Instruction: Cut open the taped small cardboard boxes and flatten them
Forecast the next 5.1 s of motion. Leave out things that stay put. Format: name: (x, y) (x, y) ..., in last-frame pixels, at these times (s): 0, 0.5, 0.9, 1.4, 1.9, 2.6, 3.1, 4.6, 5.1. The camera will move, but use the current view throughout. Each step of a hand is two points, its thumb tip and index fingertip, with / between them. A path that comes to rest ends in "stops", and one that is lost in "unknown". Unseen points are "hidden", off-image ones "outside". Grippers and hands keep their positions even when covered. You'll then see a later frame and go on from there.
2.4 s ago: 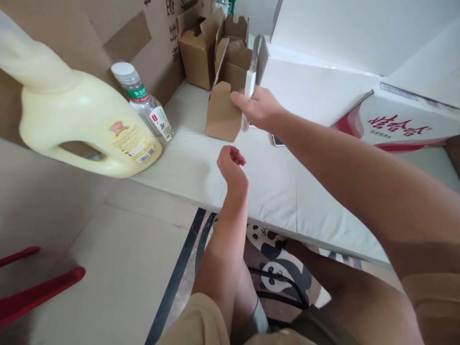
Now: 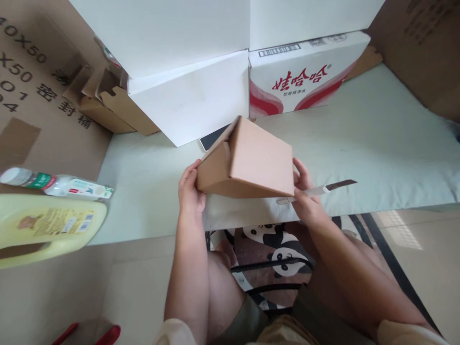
white utility knife: (318, 191) (334, 181) (335, 179) (340, 183) (359, 167) (298, 191) (294, 186) hidden (311, 160)
small brown cardboard box: (248, 161) (262, 171) (283, 187) (278, 199) (281, 190) (277, 188) (277, 188) (284, 189) (279, 187)
left hand: (197, 166)/(200, 162) (225, 171)/(240, 183) (253, 186)/(251, 184) (243, 181)/(251, 166) (251, 179)/(253, 163) (254, 180)/(250, 164) (254, 180)/(249, 163) (250, 181)/(243, 164) (243, 180)/(237, 164)
right hand: (289, 187)/(285, 161) (298, 183)/(299, 149) (299, 183)/(286, 173) (305, 173)/(296, 172) (372, 196)/(362, 165) (286, 195)/(284, 185) (284, 191)/(275, 180) unknown

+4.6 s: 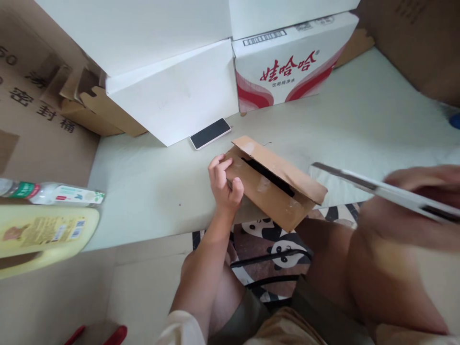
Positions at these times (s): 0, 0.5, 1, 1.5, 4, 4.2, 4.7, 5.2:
white utility knife: hidden (299, 153) (289, 148) (289, 148) (289, 148) (289, 148) hidden hidden
small brown cardboard box: (273, 184) (269, 183) (246, 182) (249, 165) (237, 149) (228, 137) (266, 162) (388, 148)
left hand: (237, 179)/(231, 161) (231, 178)/(225, 161) (216, 170)/(214, 169) (216, 169)/(208, 166) (196, 164)/(197, 159) (200, 165)/(194, 158) (220, 188)/(232, 182) (206, 174)/(207, 167)

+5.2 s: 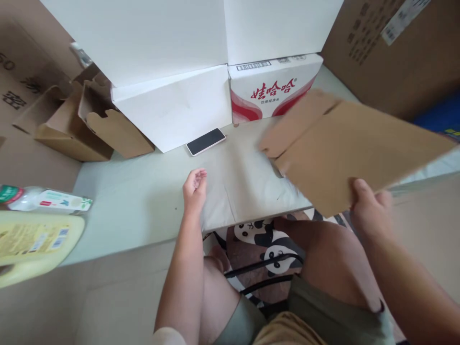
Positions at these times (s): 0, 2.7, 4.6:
small brown cardboard box: (352, 151) (324, 83) (324, 83)
small brown cardboard box: (119, 127) (242, 170) (250, 165)
left hand: (204, 177)/(205, 171) (208, 176)/(222, 173) (234, 178)/(236, 187)
right hand: (349, 181)/(348, 185) (277, 167)/(268, 165) (282, 180)/(259, 175)

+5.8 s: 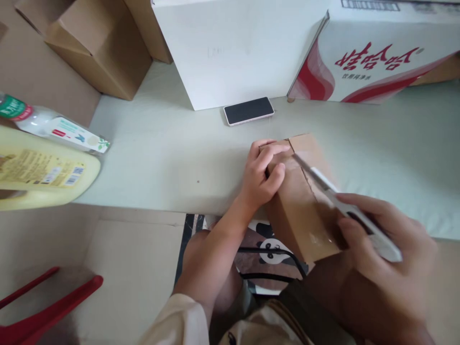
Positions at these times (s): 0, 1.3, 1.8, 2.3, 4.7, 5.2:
white utility knife: (349, 209) (333, 166) hidden hidden hidden hidden
small brown cardboard box: (302, 196) (269, 181) (306, 174) (299, 176) (322, 179) (318, 176)
left hand: (283, 163)/(290, 152) (246, 140)/(248, 136) (269, 148)/(269, 144) (270, 158)/(261, 151) (305, 170)/(305, 157) (286, 168)/(299, 160)
right hand: (345, 227)/(341, 209) (325, 185)/(315, 178) (336, 189)/(335, 161) (324, 187)/(324, 163) (335, 188)/(324, 163) (318, 185)/(315, 174)

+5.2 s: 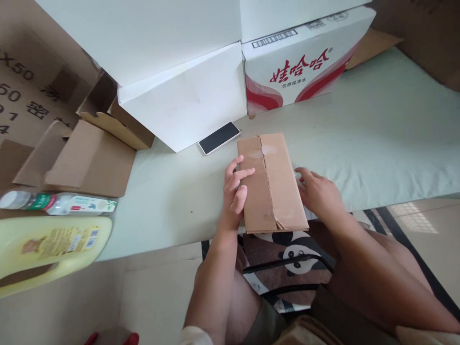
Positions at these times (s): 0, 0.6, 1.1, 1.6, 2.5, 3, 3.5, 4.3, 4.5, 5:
white utility knife: hidden (399, 180) (323, 219) (317, 221) (355, 257) hidden hidden (294, 158) stops
small brown cardboard box: (272, 183) (278, 184) (275, 181) (274, 181) (282, 182) (286, 185) (283, 185) (274, 183) (266, 180) (263, 172)
left hand: (241, 185)/(255, 173) (249, 190)/(261, 175) (252, 191)/(261, 173) (252, 191)/(260, 173) (255, 191)/(265, 175) (257, 191)/(264, 175) (254, 192)/(260, 175) (240, 188)/(247, 174) (235, 186)/(243, 173) (223, 172)/(232, 170)
right hand: (296, 183)/(293, 173) (371, 178)/(365, 177) (298, 206)/(287, 196) (296, 207)/(284, 196) (312, 223)/(305, 233) unknown

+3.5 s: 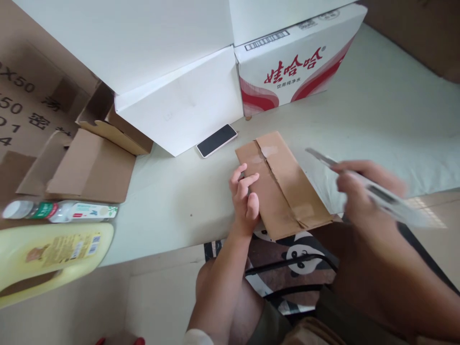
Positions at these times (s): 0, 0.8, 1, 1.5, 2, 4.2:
small brown cardboard box: (280, 186) (271, 184) (264, 182) (261, 173) (270, 170) (256, 190)
left hand: (251, 194)/(257, 177) (237, 190)/(244, 177) (232, 188)/(240, 175) (221, 175)/(230, 173) (244, 182)/(245, 176) (209, 179)/(208, 182)

